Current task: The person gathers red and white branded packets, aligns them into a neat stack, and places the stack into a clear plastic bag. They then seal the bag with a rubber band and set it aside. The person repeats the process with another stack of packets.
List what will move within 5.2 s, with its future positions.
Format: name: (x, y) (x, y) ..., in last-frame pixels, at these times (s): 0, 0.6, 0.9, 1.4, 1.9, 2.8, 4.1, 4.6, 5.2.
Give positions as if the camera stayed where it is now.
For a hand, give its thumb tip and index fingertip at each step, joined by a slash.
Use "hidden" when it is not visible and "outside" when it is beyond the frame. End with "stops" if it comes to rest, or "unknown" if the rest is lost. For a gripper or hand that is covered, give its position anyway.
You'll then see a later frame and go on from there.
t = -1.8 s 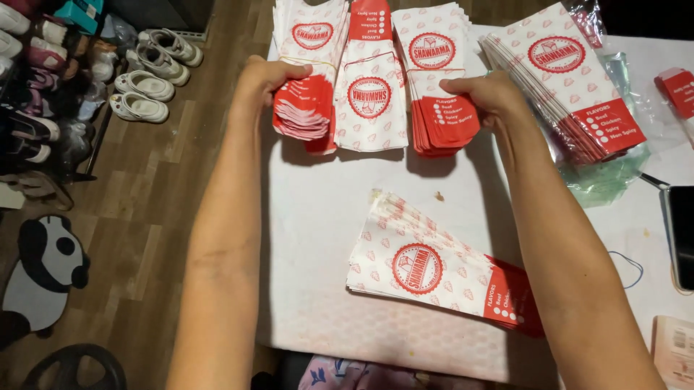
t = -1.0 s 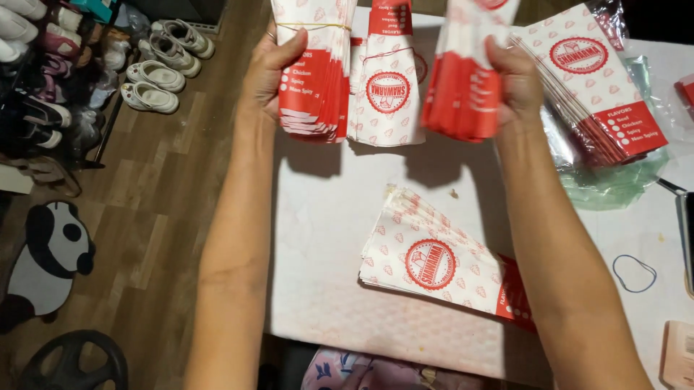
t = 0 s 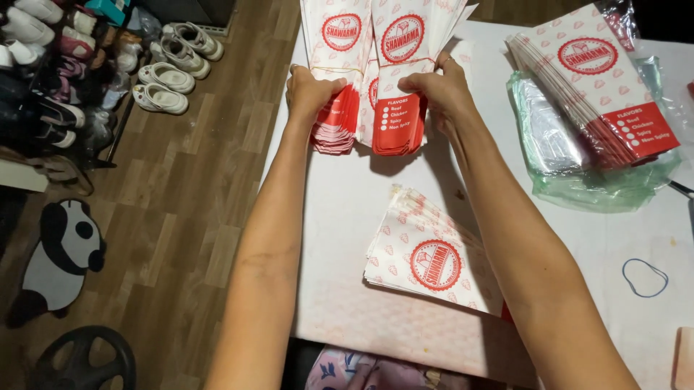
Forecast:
red and white packet bundle with yellow band: (338, 71) (338, 71) (336, 72) (336, 72) (339, 75) (327, 168) hidden (313, 162) (313, 162)
red and white packet bundle with red band: (403, 65) (399, 62) (396, 61) (386, 60) (603, 53) (549, 98) (418, 126) (415, 160) (422, 160)
red and white packet bundle with red band: (370, 85) (368, 87) (365, 86) (427, 78) (518, 67) (479, 125) (414, 178) (369, 186) (384, 187)
left hand: (346, 81)/(301, 72) (347, 83)/(305, 77) (347, 83)/(311, 80) (346, 83)/(307, 80) (348, 83)/(308, 83) (306, 177)/(310, 157) (305, 111)/(322, 107) (301, 157)/(299, 172) (358, 59)/(356, 34)
right hand: (401, 81)/(418, 66) (398, 73)/(412, 57) (394, 70)/(412, 53) (387, 71)/(402, 47) (589, 42)/outside (552, 93)/(540, 59) (430, 113)/(447, 100) (427, 153)/(431, 146) (665, 294)/(668, 262)

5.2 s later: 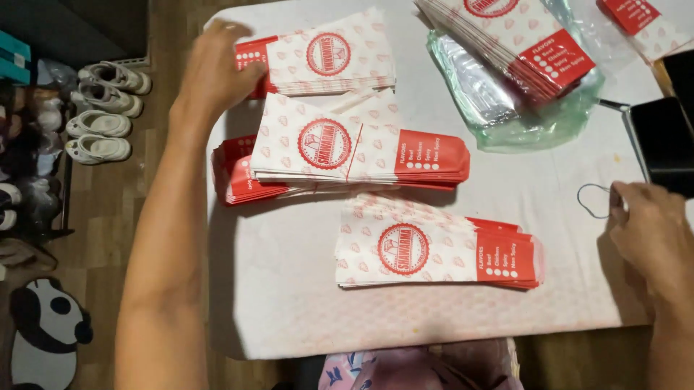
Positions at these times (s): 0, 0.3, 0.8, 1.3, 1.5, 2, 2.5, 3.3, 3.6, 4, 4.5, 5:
loose stack of red and white packets: (309, 60) (312, 60) (308, 56) (595, 127) (587, 94) (662, 168) (678, 160) (665, 155) (679, 196) (687, 237) (640, 258) (617, 267)
blue rubber band: (593, 200) (588, 199) (643, 197) hidden hidden hidden hidden hidden outside outside (674, 276) (658, 285)
left hand: (261, 62)/(250, 37) (286, 72)/(275, 37) (272, 81)/(261, 49) (605, 68)/(619, 104) outside (593, 195)/(618, 125) (633, 202)/(646, 146) (637, 186)/(646, 159) outside/(681, 171) (692, 269)/(669, 251) (639, 283)/(625, 256) (630, 288)/(607, 267)
right hand: (620, 210)/(616, 180) (614, 209)/(612, 206) (667, 194)/(666, 173) (565, 181)/outside (670, 172)/(693, 210) (628, 204)/(667, 175) (622, 212)/outside outside outside outside (651, 259)/(674, 252) (641, 271)/(651, 264)

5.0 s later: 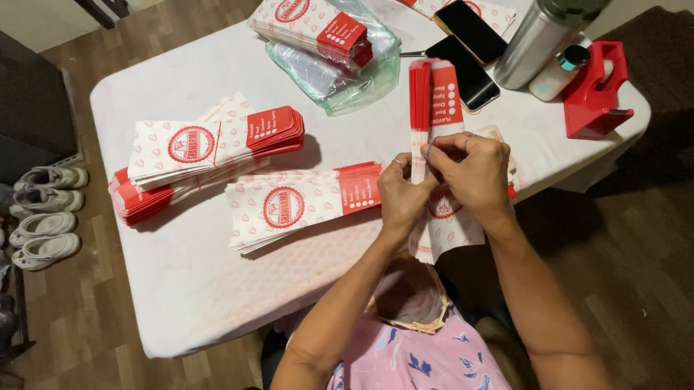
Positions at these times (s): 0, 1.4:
loose stack of red and white packets: (437, 160) (440, 185)
left hand: (442, 169)/(425, 161) (449, 185)/(434, 179)
right hand: (428, 149)/(434, 142) (430, 164)/(438, 155)

